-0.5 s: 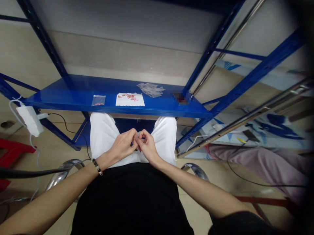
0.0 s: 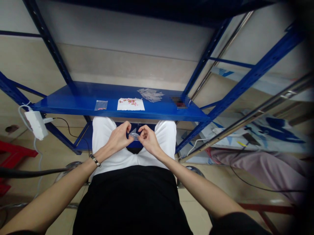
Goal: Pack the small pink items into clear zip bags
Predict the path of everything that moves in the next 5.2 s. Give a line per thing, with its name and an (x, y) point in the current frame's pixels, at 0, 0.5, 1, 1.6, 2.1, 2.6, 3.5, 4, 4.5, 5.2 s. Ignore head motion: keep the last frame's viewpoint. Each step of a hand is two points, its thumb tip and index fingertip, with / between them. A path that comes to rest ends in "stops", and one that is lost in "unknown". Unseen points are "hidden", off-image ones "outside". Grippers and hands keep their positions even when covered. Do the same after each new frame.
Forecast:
clear zip bag: (134, 136) (134, 136) (131, 136) (127, 136) (121, 127) (115, 117) stops
small pink item: hidden hidden hidden hidden hidden (122, 101) (112, 116) hidden hidden hidden
small pink item: hidden hidden hidden hidden hidden hidden hidden hidden (122, 100) (114, 114)
left hand: (130, 136)/(130, 131) (135, 138)/(139, 129) (132, 140)/(136, 138) (139, 150)/(142, 146) (130, 133)/(129, 135) (123, 116)/(121, 119) (122, 118)/(118, 120) (124, 116)/(120, 119) (124, 115)/(120, 118) (122, 117)/(120, 120)
right hand: (138, 137)/(139, 132) (137, 134)/(138, 131) (136, 147)/(128, 144) (133, 154)/(131, 152) (136, 137)/(129, 132) (123, 101)/(122, 101) (114, 115)/(113, 117) (126, 99)/(125, 99) (123, 100)/(122, 100) (115, 113)/(115, 115)

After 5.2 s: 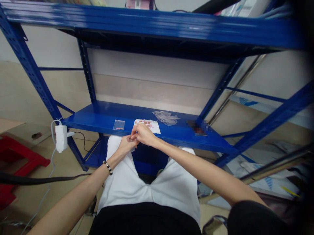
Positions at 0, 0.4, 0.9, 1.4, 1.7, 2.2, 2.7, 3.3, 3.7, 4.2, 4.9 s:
clear zip bag: (131, 140) (134, 151) (136, 146) (135, 144) (133, 142) (136, 150) (136, 150) (139, 151) (134, 152) stops
small pink item: hidden hidden hidden hidden (139, 117) (136, 139) hidden hidden hidden hidden hidden
small pink item: hidden hidden hidden hidden hidden hidden hidden hidden hidden (146, 121) (137, 136)
left hand: (139, 141)/(136, 143) (143, 142)/(139, 143) (143, 149)/(139, 149) (144, 146)/(139, 146) (143, 143)/(138, 144) (145, 144)/(141, 146) (146, 144)/(141, 145) (152, 145)/(147, 145) (146, 142)/(141, 144) stops
right hand: (133, 135)/(132, 137) (135, 137)/(134, 138) (140, 119)/(139, 118) (139, 121)/(138, 121) (139, 117)/(138, 117) (138, 138)/(137, 140) (145, 124)/(143, 125) (145, 119)/(144, 119) (146, 119)/(145, 120) (145, 119)/(146, 120) (139, 136)/(138, 138)

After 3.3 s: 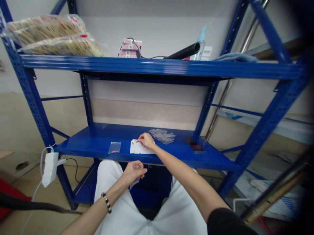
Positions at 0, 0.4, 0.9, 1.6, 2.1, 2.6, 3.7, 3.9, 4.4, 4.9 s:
clear zip bag: (134, 179) (129, 180) (128, 179) (130, 180) (131, 180) (132, 182) (132, 178) (135, 184) (148, 201) (147, 201)
small pink item: hidden hidden (141, 142) (132, 161) hidden hidden hidden hidden hidden hidden
small pink item: hidden hidden hidden hidden hidden hidden (141, 144) (142, 156) (151, 185) hidden
left hand: (148, 170)/(143, 171) (142, 167)/(137, 169) (140, 168)/(135, 170) (141, 170)/(138, 171) (140, 170)/(137, 170) (143, 180)/(138, 180) (140, 166)/(138, 163) (144, 171)/(144, 171) (160, 203)/(159, 195) (157, 199)/(157, 189)
right hand: (140, 140)/(139, 140) (141, 140)/(141, 141) (141, 140)/(141, 141) (133, 160)/(133, 163) (131, 160)/(131, 164) (147, 143)/(146, 143) (142, 143)/(141, 144) (142, 156)/(143, 156) (152, 183)/(152, 185) (150, 185)/(148, 185)

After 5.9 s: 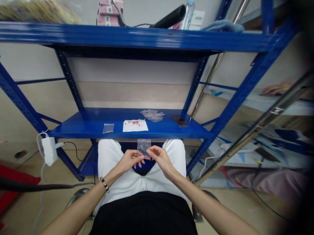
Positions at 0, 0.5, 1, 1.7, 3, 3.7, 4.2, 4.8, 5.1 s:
clear zip bag: (144, 148) (143, 149) (143, 151) (144, 151) (145, 158) (145, 159) (145, 162) (142, 156) (147, 150)
left hand: (145, 155)/(144, 157) (145, 159)/(142, 161) (145, 159)/(142, 163) (147, 159)/(148, 157) (144, 148)/(143, 152) (143, 150)/(143, 153) (145, 153)/(145, 155) (143, 148)/(141, 152) (148, 154)/(149, 155)
right hand: (147, 149)/(147, 151) (146, 151)/(147, 153) (146, 152)/(147, 154) (147, 148)/(146, 149) (149, 149)/(147, 152) (148, 150)/(147, 153) (147, 151)/(145, 153) (146, 149)/(144, 150) (150, 143)/(148, 144)

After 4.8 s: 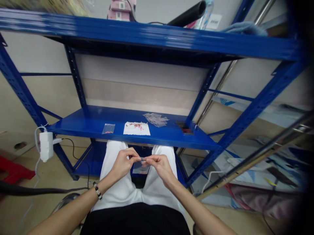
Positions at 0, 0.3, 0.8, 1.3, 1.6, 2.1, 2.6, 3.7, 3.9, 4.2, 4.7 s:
clear zip bag: (141, 166) (147, 159) (123, 135) (107, 131) (111, 128) stops
clear zip bag: hidden hidden hidden hidden hidden hidden hidden (163, 121) (166, 114) (158, 125) (142, 168)
left hand: (143, 157)/(141, 161) (148, 164)/(149, 166) (124, 136)/(124, 140) (109, 128)/(109, 129) (111, 126)/(109, 127) (114, 137)/(117, 133) (125, 142)/(129, 141) (138, 161)/(145, 163) (140, 158)/(146, 160) (136, 148)/(139, 146) (143, 162)/(140, 167)
right hand: (146, 158)/(144, 159) (151, 152)/(148, 153) (146, 161)/(145, 153) (142, 161)/(138, 160) (133, 138)/(129, 137) (148, 120)/(145, 117) (162, 120)/(163, 115) (166, 121)/(165, 121) (168, 115)/(166, 115) (163, 125)/(159, 127) (145, 163)/(144, 166)

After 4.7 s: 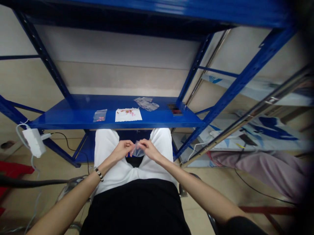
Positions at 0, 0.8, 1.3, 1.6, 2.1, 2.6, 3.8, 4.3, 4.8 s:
clear zip bag: (137, 149) (134, 150) (134, 150) (132, 152) hidden hidden (116, 133) (127, 131) (132, 134)
small pink item: hidden hidden hidden hidden hidden hidden (135, 113) (132, 122) (137, 125)
left hand: (137, 145)/(135, 149) (131, 149)/(131, 152) (133, 151)/(138, 147) (133, 154)/(138, 149) (138, 160)/(140, 159) (139, 154)/(139, 154) (124, 133)/(121, 134) (134, 131)/(131, 132) (137, 126)/(136, 129)
right hand: (139, 145)/(138, 148) (137, 152)/(138, 155) (138, 149)/(137, 151) (139, 157)/(132, 156) (135, 170)/(131, 168) (134, 161)/(135, 160) (134, 111)/(135, 112) (132, 122)/(130, 125) (141, 129)/(138, 125)

